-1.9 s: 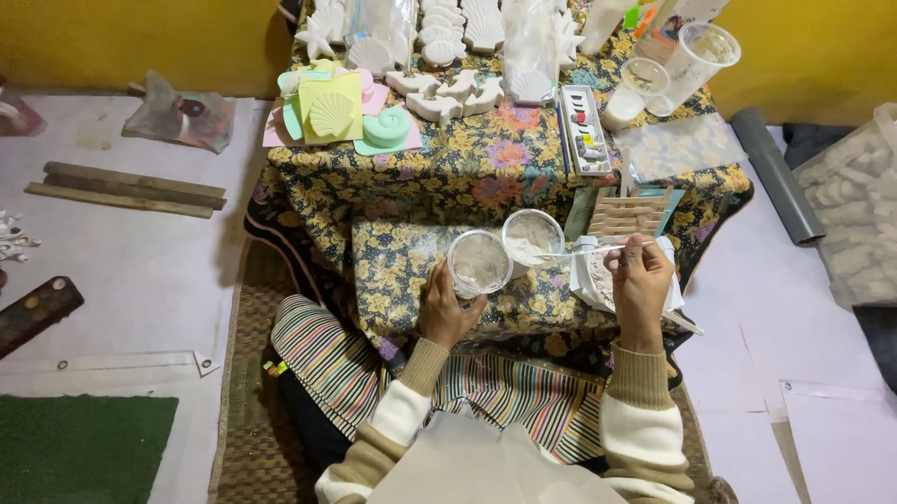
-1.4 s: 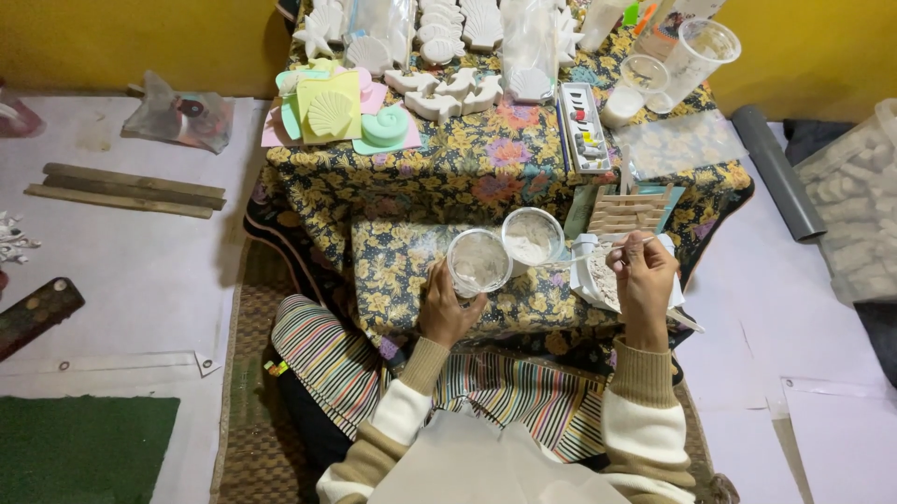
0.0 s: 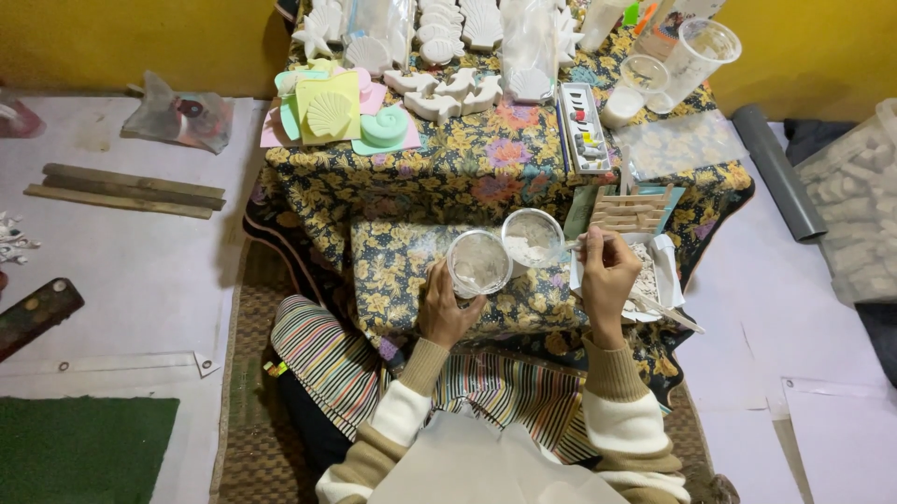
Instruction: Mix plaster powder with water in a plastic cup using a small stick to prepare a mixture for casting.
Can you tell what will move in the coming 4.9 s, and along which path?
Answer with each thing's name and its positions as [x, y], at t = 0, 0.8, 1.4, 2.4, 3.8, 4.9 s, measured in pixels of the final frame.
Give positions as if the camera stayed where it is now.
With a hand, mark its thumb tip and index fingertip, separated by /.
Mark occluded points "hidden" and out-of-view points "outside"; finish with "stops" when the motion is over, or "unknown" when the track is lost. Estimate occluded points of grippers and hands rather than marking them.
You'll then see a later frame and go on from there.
plastic cup of white powder: [531, 239] [531, 239] [531, 239] [526, 236] outside [621, 37]
small white plastic spoon: [558, 246] [566, 232] [488, 274] [530, 246] hidden hidden
clear water bottle with label: [676, 24] [676, 24] [676, 24] [676, 24] [676, 24] outside
left hand: [476, 294]/[453, 261] [475, 293]/[453, 260] [476, 293]/[452, 260] [477, 292]/[449, 259] [485, 291]/[440, 258] [477, 285]/[437, 251]
right hand: [595, 226]/[580, 238] [624, 220]/[606, 227] [504, 278]/[497, 279] [537, 247]/[533, 249] outside outside

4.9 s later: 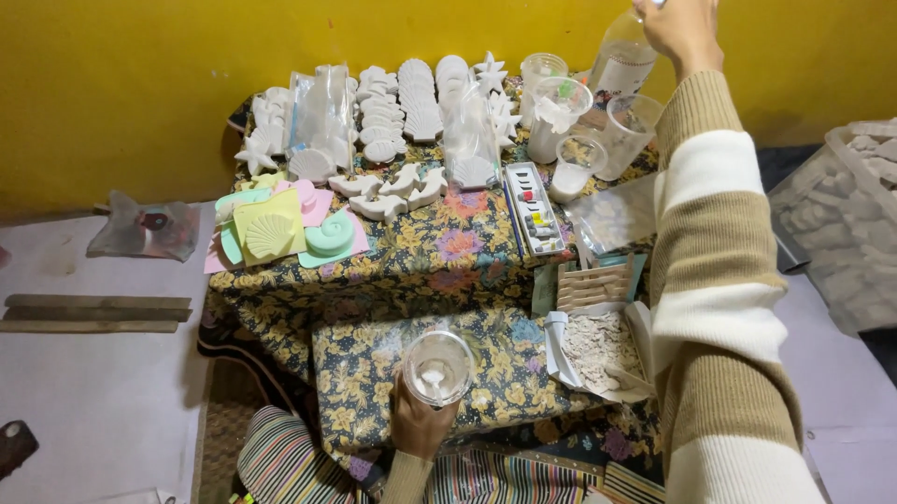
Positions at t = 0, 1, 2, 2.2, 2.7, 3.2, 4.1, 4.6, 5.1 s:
clear plastic mixing cup: [436, 368] [429, 369] [460, 415] stops
clear water bottle with label: [621, 64] [733, 120] outside outside outside [383, 439] [390, 450] stops
white bottle cap: hidden hidden outside outside outside [514, 411] [520, 436] stops
left hand: [455, 393]/[408, 365] [456, 393]/[395, 365] outside/[454, 487] outside/[442, 498] outside/[422, 490] [405, 488]/[368, 413] outside/[375, 412] outside/[375, 409] outside/[373, 405]
right hand: [632, 5]/outside [790, 52]/[832, 43] outside outside [511, 497]/outside [508, 408]/[528, 399] outside/[444, 441] outside/[445, 435] outside/[440, 430]

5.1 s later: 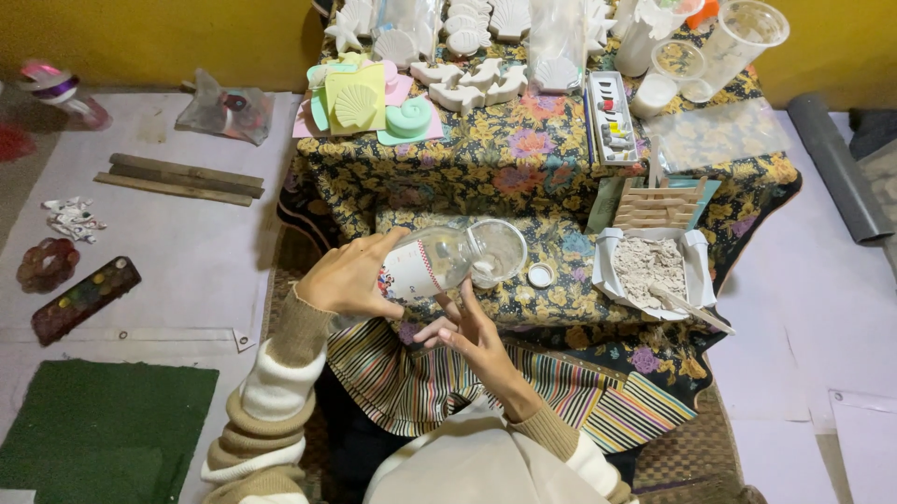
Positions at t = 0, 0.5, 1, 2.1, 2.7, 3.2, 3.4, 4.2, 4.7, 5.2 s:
clear water bottle with label: [423, 266] [424, 266] [425, 265] [420, 251] [416, 171] [413, 179] [408, 180] [411, 182] [408, 207] [408, 207]
white bottle cap: [540, 276] [540, 276] [540, 276] [540, 276] [538, 270] [460, 143] [410, 132] [399, 135] [400, 165] [400, 165]
left hand: [399, 311]/[410, 234] [396, 310]/[408, 233] [397, 311]/[407, 234] [409, 296]/[419, 220] [454, 200]/[405, 155] [449, 207]/[394, 158] [448, 199]/[388, 146] [445, 193]/[391, 149] [446, 280]/[407, 252] [516, 293]/[462, 253]
right hand: [442, 332]/[467, 267] [441, 332]/[461, 268] [440, 330]/[457, 269] [435, 350]/[455, 272] [528, 282]/[542, 262] [458, 170]/[452, 139] [423, 156]/[403, 119] [400, 152]/[400, 135] outside [640, 8]/outside

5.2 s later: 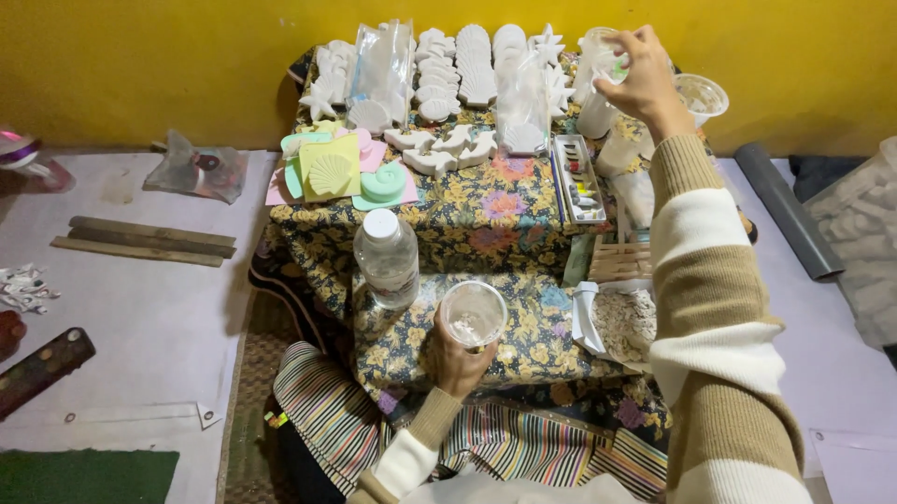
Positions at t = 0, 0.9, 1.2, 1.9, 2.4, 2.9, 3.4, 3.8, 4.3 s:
clear plastic mixing cup: [472, 315] [475, 324] [476, 324] [480, 321] [573, 147] [585, 123] [578, 128] [568, 164] [520, 262]
small white plastic spoon: hidden [644, 61] [659, 66] [668, 72] [675, 66] [643, 94] [677, 58] [650, 57] [635, 62]
left hand: [498, 339]/[443, 302] [497, 348]/[443, 313] [497, 348]/[443, 314] [509, 341]/[459, 300] [589, 179]/[558, 139] [603, 157]/[565, 99] [596, 160]/[569, 106] [588, 191]/[560, 141] [541, 289]/[512, 236]
right hand: [592, 80]/[600, 48] [661, 41]/[659, 51] [687, 54]/[674, 58] [719, 72]/[736, 66] [727, 61]/[732, 67] [668, 77]/[664, 82] [734, 41]/[717, 48] [664, 38]/[661, 41] [648, 65]/[640, 61]

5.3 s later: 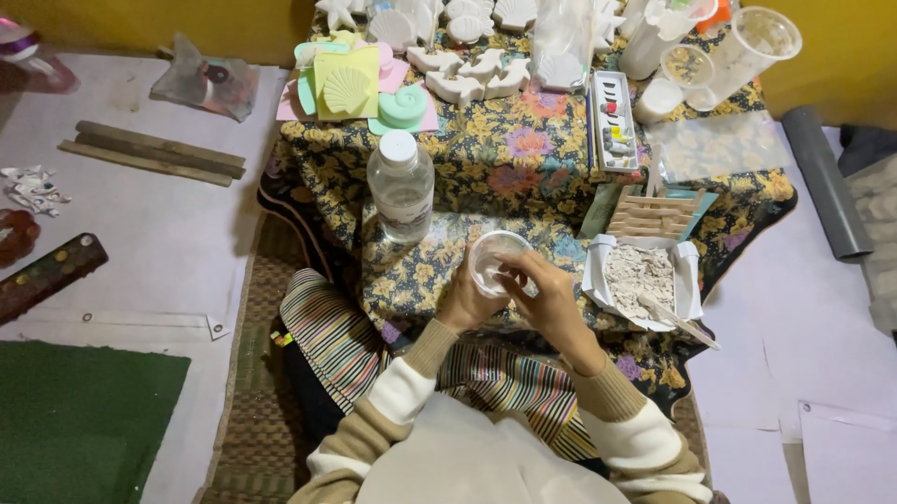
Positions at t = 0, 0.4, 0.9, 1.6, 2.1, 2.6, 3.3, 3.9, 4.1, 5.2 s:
clear plastic mixing cup: [498, 265] [498, 278] [499, 285] [504, 286] [505, 287] [504, 285] [500, 270] [504, 281] [501, 276] [504, 272]
small white plastic spoon: [502, 273] [505, 282] [505, 277] [507, 290] [505, 296] [506, 286] [501, 272] [510, 273] [497, 293] [508, 283]
right hand: [499, 275]/[491, 269] [515, 276]/[512, 286] [515, 284]/[503, 282] [546, 300]/[517, 295] [537, 298]/[515, 297] [533, 288]/[510, 292] [527, 279]/[504, 286] [534, 273]/[515, 278] [526, 288]/[503, 298] [542, 273]/[517, 283]

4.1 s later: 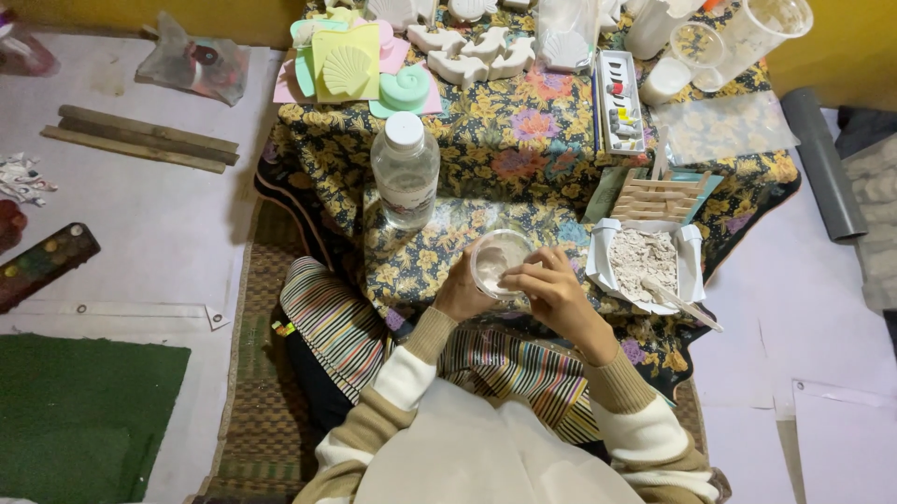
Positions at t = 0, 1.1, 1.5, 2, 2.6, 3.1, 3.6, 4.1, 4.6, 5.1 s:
small white plastic spoon: [498, 283] [509, 273] [497, 273] [505, 263] [500, 264] [507, 268] [496, 274] [499, 266] [502, 260] [500, 258]
right hand: [527, 278]/[504, 288] [543, 263]/[518, 272] [535, 268]/[505, 282] [539, 261]/[513, 268] [535, 258]/[514, 272] [523, 263]/[514, 272] [533, 270]/[508, 282] [531, 261]/[504, 274] [533, 263]/[507, 270] [523, 255]/[511, 264]

